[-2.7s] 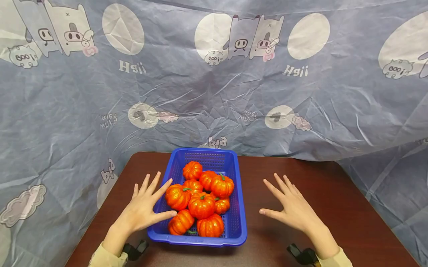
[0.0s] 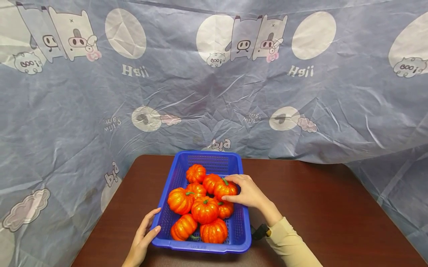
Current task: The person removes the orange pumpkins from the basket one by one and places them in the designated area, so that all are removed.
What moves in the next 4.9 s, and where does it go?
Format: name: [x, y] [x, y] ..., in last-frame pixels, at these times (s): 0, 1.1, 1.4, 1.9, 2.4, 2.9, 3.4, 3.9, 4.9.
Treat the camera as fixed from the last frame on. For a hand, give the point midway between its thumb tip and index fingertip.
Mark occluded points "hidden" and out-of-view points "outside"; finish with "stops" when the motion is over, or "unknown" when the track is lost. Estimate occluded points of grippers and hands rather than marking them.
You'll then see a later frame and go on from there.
small orange pumpkin: [225, 191] [244, 170] [252, 168] [256, 173] [259, 180] [258, 182] stops
right hand: [229, 189] [248, 169] [255, 167] [259, 171] [262, 178] [262, 181] [260, 174] [254, 165] [222, 193]

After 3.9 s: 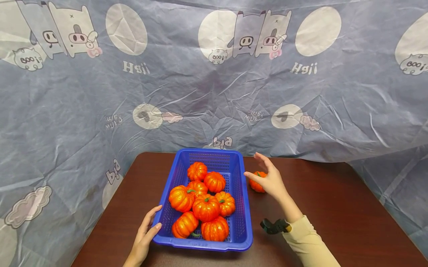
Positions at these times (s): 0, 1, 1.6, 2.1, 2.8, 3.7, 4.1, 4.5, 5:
small orange pumpkin: [206, 208] [206, 208] [206, 208] [206, 208] [208, 204] [233, 186] [249, 178] [267, 172] [280, 173]
right hand: [255, 164] [223, 191] [216, 199] [213, 202] [216, 200] [242, 184] [259, 177] [278, 172] [289, 172]

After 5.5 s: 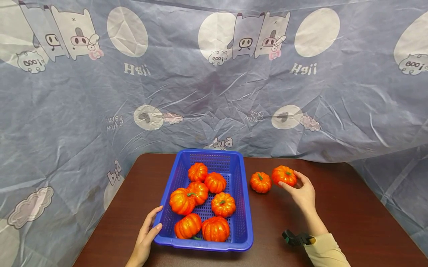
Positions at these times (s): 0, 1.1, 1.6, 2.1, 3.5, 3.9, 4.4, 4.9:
right hand: [293, 176] [293, 183] [292, 183] [288, 175] [235, 189] [227, 199] [224, 202] [224, 203]

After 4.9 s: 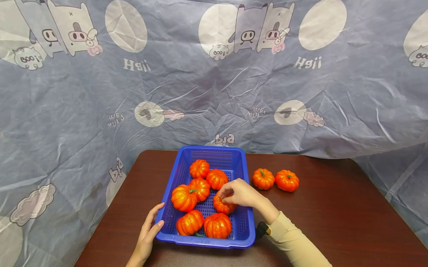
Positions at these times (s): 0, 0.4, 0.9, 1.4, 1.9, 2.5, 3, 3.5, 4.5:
small orange pumpkin: [225, 202] [227, 202] [229, 195] [238, 184] [260, 175] [288, 171] [305, 173] [311, 177] [308, 179]
right hand: [226, 200] [227, 197] [234, 185] [252, 175] [273, 167] [300, 161] [316, 162] [322, 166] [318, 170]

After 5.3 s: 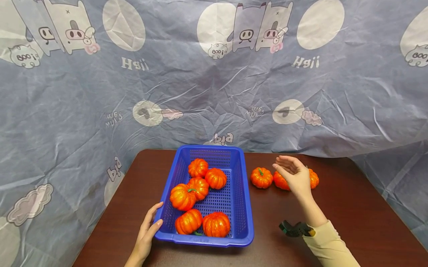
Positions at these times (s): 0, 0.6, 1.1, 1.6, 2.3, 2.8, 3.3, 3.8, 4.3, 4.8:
small orange pumpkin: [217, 225] [217, 225] [217, 225] [217, 225] [216, 225] [216, 225] [215, 224] [215, 223] [214, 219] [215, 209]
right hand: [283, 163] [246, 184] [228, 204] [220, 215] [219, 224] [219, 226] [220, 226] [219, 226] [219, 221] [225, 209]

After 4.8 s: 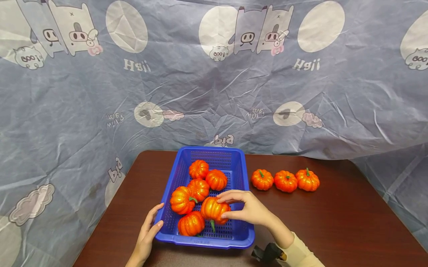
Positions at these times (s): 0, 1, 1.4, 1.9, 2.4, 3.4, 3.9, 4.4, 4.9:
small orange pumpkin: [215, 211] [248, 187] [260, 185] [266, 194] [265, 200] stops
right hand: [225, 210] [265, 182] [277, 181] [284, 188] [280, 193] [282, 193] [273, 181] [253, 164] [231, 157]

